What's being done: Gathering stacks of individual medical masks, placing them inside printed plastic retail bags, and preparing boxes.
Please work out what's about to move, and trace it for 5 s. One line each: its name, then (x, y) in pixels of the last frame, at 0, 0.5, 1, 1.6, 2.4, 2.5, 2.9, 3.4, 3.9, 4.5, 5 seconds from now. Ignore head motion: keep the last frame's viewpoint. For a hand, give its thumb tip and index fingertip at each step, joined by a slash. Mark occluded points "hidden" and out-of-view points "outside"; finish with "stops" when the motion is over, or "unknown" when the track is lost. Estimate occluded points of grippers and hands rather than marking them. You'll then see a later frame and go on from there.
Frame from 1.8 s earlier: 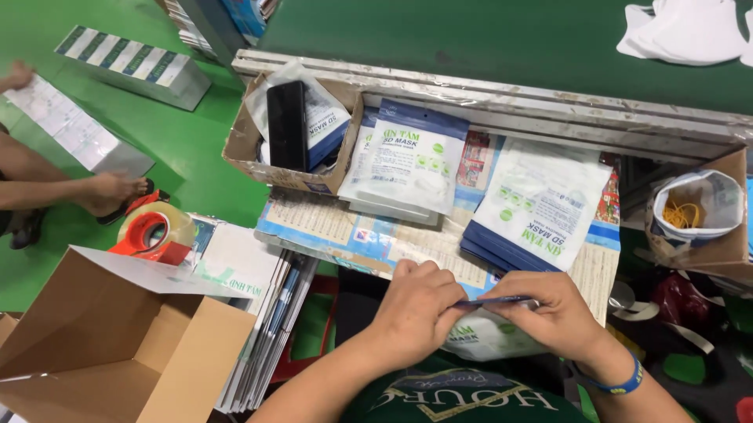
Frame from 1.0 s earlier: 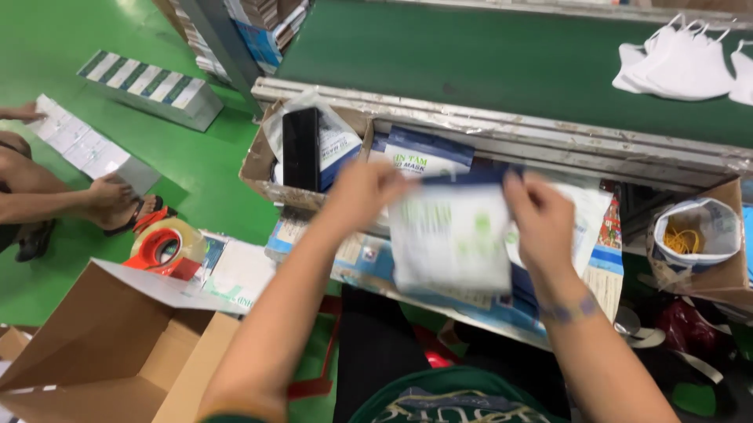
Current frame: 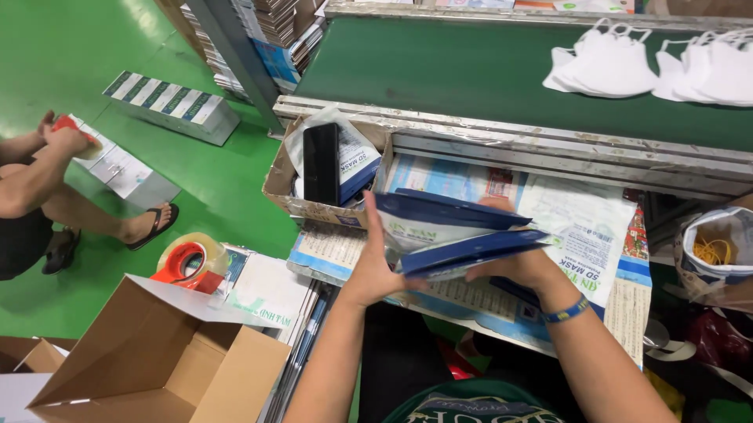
stack of filled mask bags: (453, 233) (432, 255) (301, 357) (69, 377) (195, 340) (172, 345) (199, 339) (193, 334) stops
stack of white masks: (600, 66) (600, 66) (600, 66) (600, 66) (600, 66) (600, 66) (600, 66) (600, 66) (614, 40) (515, 128) (430, 250)
left hand: (430, 283)/(366, 193) (417, 280)/(399, 236) (315, 372)/(322, 316) (27, 396)/(68, 338) (196, 318)/(179, 300) (206, 340)/(205, 316) (194, 326)/(190, 321) (429, 207)/(442, 173) (537, 80)/(508, 79) (494, 160)/(488, 127) (422, 258)/(423, 233)
right hand: (466, 267)/(471, 212) (457, 291)/(447, 229) (345, 376)/(316, 290) (194, 325)/(184, 280) (216, 322)/(181, 302) (213, 322)/(179, 303) (281, 329)/(261, 305) (514, 253)/(500, 224) (598, 89)/(630, 76) (529, 160)/(517, 145) (439, 257)/(437, 237)

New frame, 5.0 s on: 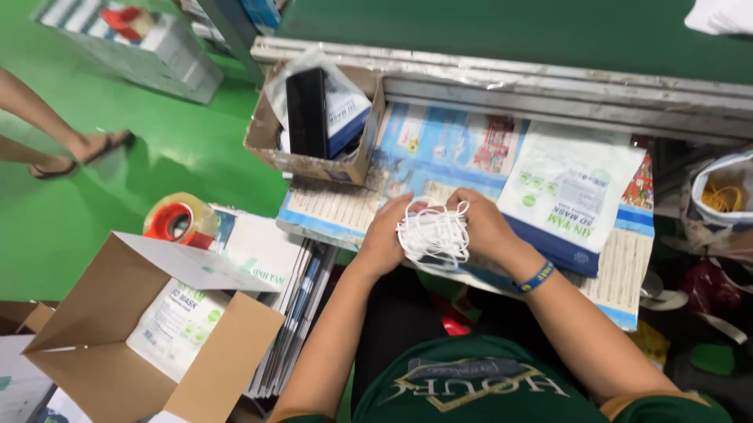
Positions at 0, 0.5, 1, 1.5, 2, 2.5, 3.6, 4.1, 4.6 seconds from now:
stack of white masks: (433, 233) (450, 240) (459, 251) (560, 309) (568, 254) (501, 225) hidden hidden hidden
white and blue mask bag: (565, 200) (565, 200) (565, 200) (559, 198) (571, 192) (558, 214) hidden (440, 194) (437, 197)
left hand: (423, 233)/(423, 206) (433, 241)/(430, 209) (413, 233)/(414, 233) (521, 311)/(522, 289) (513, 251)/(535, 232) (507, 222)/(509, 216) (499, 278)/(497, 266) (460, 158)/(453, 143) (465, 216)/(455, 179)
right hand: (441, 232)/(439, 209) (445, 243)/(433, 226) (564, 243)/(560, 229) (561, 237)/(566, 214) (574, 228)/(557, 214) (507, 249)/(513, 207) unknown

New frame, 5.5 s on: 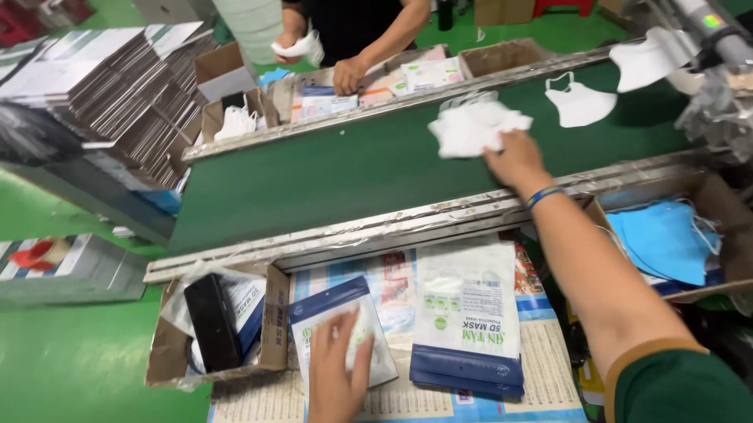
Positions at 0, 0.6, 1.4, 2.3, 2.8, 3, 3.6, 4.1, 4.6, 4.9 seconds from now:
stack of white masks: (476, 129) (404, 156) (347, 385) outside outside outside outside (407, 410) (384, 381) hidden
white and blue mask bag: (467, 317) (467, 317) (467, 317) (467, 317) (467, 317) (467, 317) (450, 322) (448, 331) (438, 348) outside
left hand: (370, 334)/(359, 305) (406, 170)/(380, 150) (332, 422)/(317, 382) outside outside outside outside (398, 404)/(409, 372) (403, 394)/(413, 370) outside
right hand: (483, 151)/(500, 136) (452, 157)/(450, 149) (366, 413)/(362, 383) outside/(357, 422) outside (438, 389)/(436, 379) (446, 364)/(437, 342) (444, 371)/(433, 357) outside/(382, 392) outside

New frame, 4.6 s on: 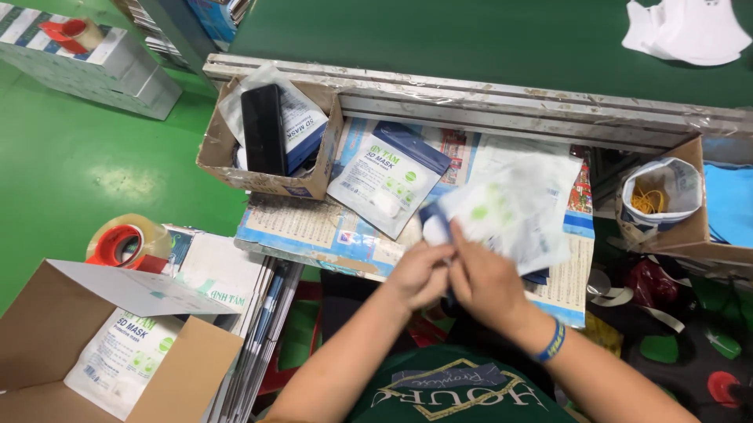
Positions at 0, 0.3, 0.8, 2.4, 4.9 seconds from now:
white and blue mask bag: (500, 220) (479, 353) (478, 325) (367, 156) (386, 183)
left hand: (458, 246)/(470, 231) (495, 359)/(506, 343) (464, 305)/(461, 259) (372, 211)/(351, 190) (374, 226)/(349, 202)
right hand: (453, 266)/(450, 233) (472, 360)/(453, 295) (483, 305)/(481, 300) unknown

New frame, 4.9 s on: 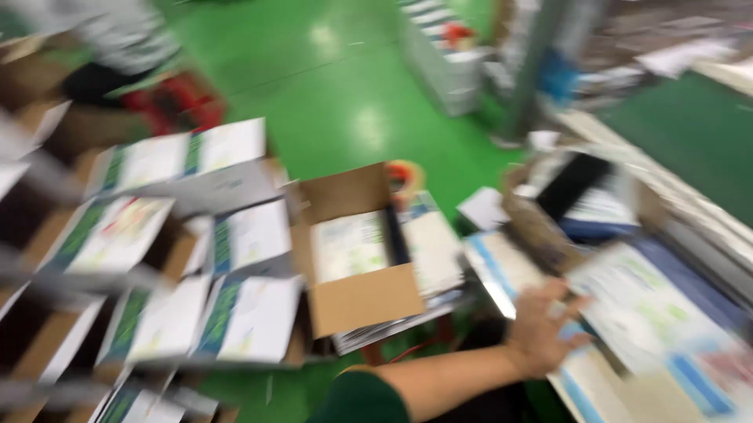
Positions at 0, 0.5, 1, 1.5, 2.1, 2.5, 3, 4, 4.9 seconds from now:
stack of white masks: hidden outside outside outside (606, 408) (591, 396) outside outside hidden
left hand: (585, 339)/(581, 300) (562, 358)/(566, 321) unknown

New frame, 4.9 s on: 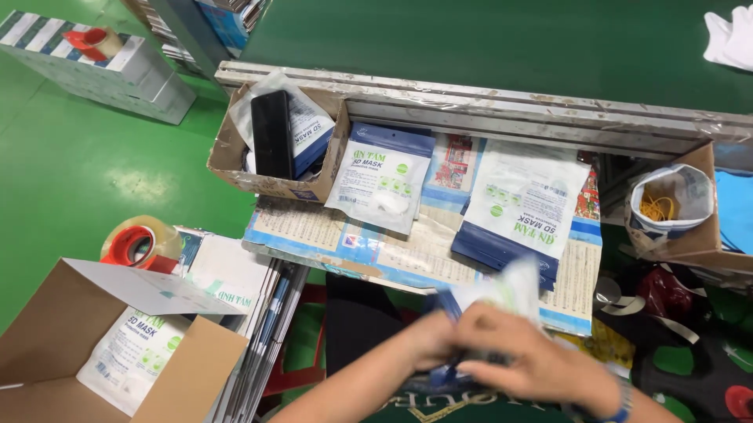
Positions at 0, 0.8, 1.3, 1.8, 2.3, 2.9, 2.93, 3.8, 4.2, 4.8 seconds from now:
white and blue mask bag: (485, 320) (481, 319) (383, 171) (393, 154) stops
stack of white masks: hidden (651, 30) (651, 30) (665, 5) (530, 11) (478, 1) (472, 6) (410, 222) (405, 259) (397, 248)
left hand: (488, 323)/(504, 310) (452, 290)/(439, 287) (412, 216)/(406, 160) (425, 182)/(413, 137) (491, 38)/(448, 44) (455, 35)/(448, 18) (448, 45)/(444, 31) (406, 256)/(381, 206) (390, 255)/(387, 227) (392, 251)/(387, 228)
right hand: (464, 348)/(462, 327) (487, 285)/(486, 288) (420, 153)/(432, 137) (649, 34)/(699, 10) (503, 63)/(517, 45) (527, 22)/(549, 5) (521, 28)/(543, 11) (418, 257)/(429, 210) (422, 261)/(419, 216) (413, 263)/(420, 250)

